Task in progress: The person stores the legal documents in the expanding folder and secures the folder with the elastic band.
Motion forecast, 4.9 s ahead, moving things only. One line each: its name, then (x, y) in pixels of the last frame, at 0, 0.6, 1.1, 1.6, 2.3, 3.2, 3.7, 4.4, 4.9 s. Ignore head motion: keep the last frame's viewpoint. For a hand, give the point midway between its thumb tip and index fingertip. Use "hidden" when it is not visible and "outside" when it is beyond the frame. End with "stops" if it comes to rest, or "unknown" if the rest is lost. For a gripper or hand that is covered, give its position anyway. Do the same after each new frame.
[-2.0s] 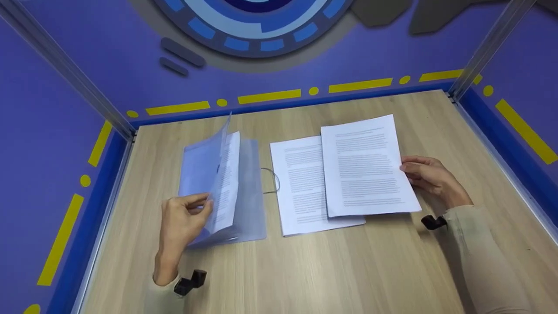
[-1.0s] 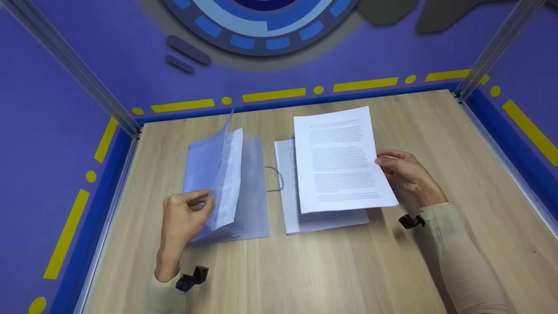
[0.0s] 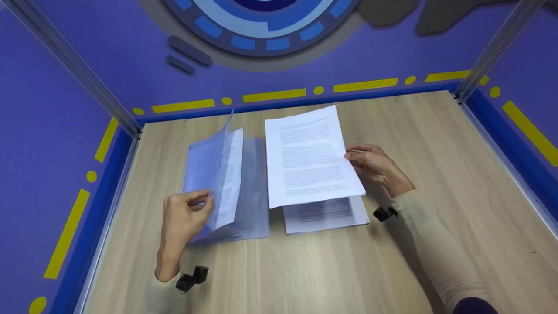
white printed document: (310, 159) (294, 161) (285, 166) (277, 168) (266, 169) (252, 172) (245, 174) (239, 176) (234, 177)
right hand: (346, 157) (330, 158) (321, 160) (312, 160) (302, 160) (285, 165) (275, 168) (264, 171) (257, 173)

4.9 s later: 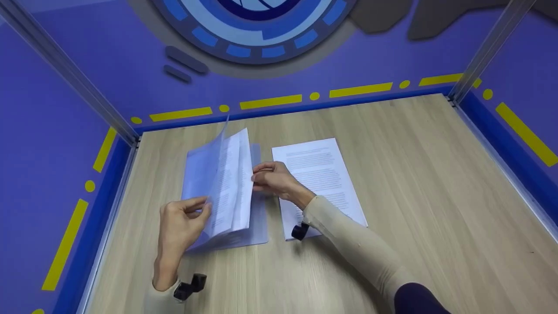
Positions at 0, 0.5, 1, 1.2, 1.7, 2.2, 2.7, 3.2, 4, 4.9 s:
right hand: (255, 179) (249, 182) (247, 180) (246, 179) (248, 179) (249, 181) (256, 180) (272, 176) (316, 172) (348, 178)

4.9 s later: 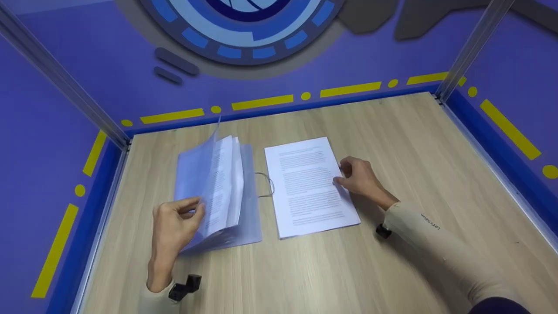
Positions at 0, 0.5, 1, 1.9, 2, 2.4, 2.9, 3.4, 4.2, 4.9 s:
white printed document: (310, 186) (310, 186) (310, 185) (310, 184) (310, 184) (312, 183) (316, 182) (318, 180) (297, 178) (286, 177)
right hand: (340, 176) (338, 179) (339, 178) (342, 173) (343, 173) (344, 174) (348, 174) (350, 173) (331, 172) (321, 171)

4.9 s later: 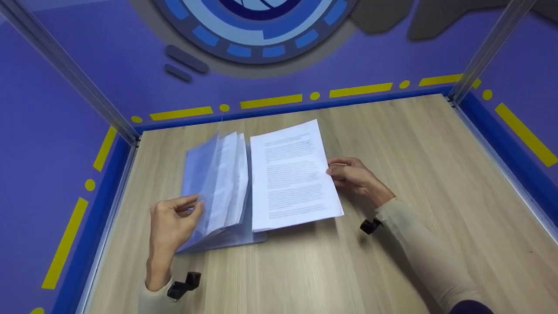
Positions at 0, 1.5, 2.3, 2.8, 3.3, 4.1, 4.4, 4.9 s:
white printed document: (293, 177) (271, 178) (263, 178) (251, 180) (244, 183) (237, 185) (234, 185) (232, 186)
right hand: (328, 172) (304, 169) (297, 171) (285, 177) (275, 179) (262, 182) (259, 182) (253, 183)

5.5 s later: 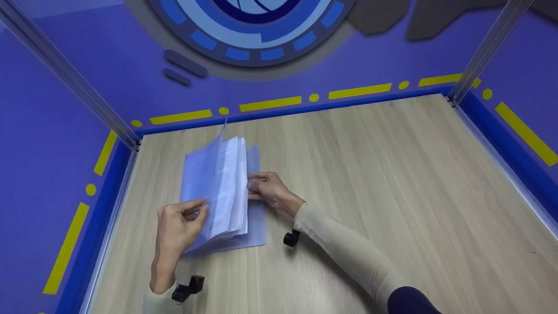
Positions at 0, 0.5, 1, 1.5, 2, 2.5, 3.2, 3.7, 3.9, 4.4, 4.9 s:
left hand: (210, 206) (214, 207) (226, 209) (230, 209) (238, 210) (245, 213) (241, 214) (241, 220) (241, 222) stops
right hand: (250, 185) (251, 186) (258, 190) (265, 183) (280, 177) (281, 185) (282, 183) (282, 184) (281, 188) (275, 191) (265, 193)

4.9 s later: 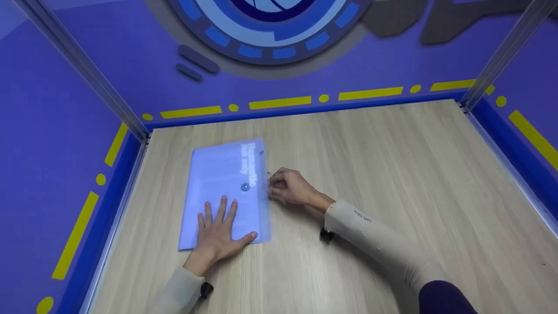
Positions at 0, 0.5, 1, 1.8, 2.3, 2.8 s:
right hand: (272, 191) (261, 188) (254, 189) (249, 191) stops

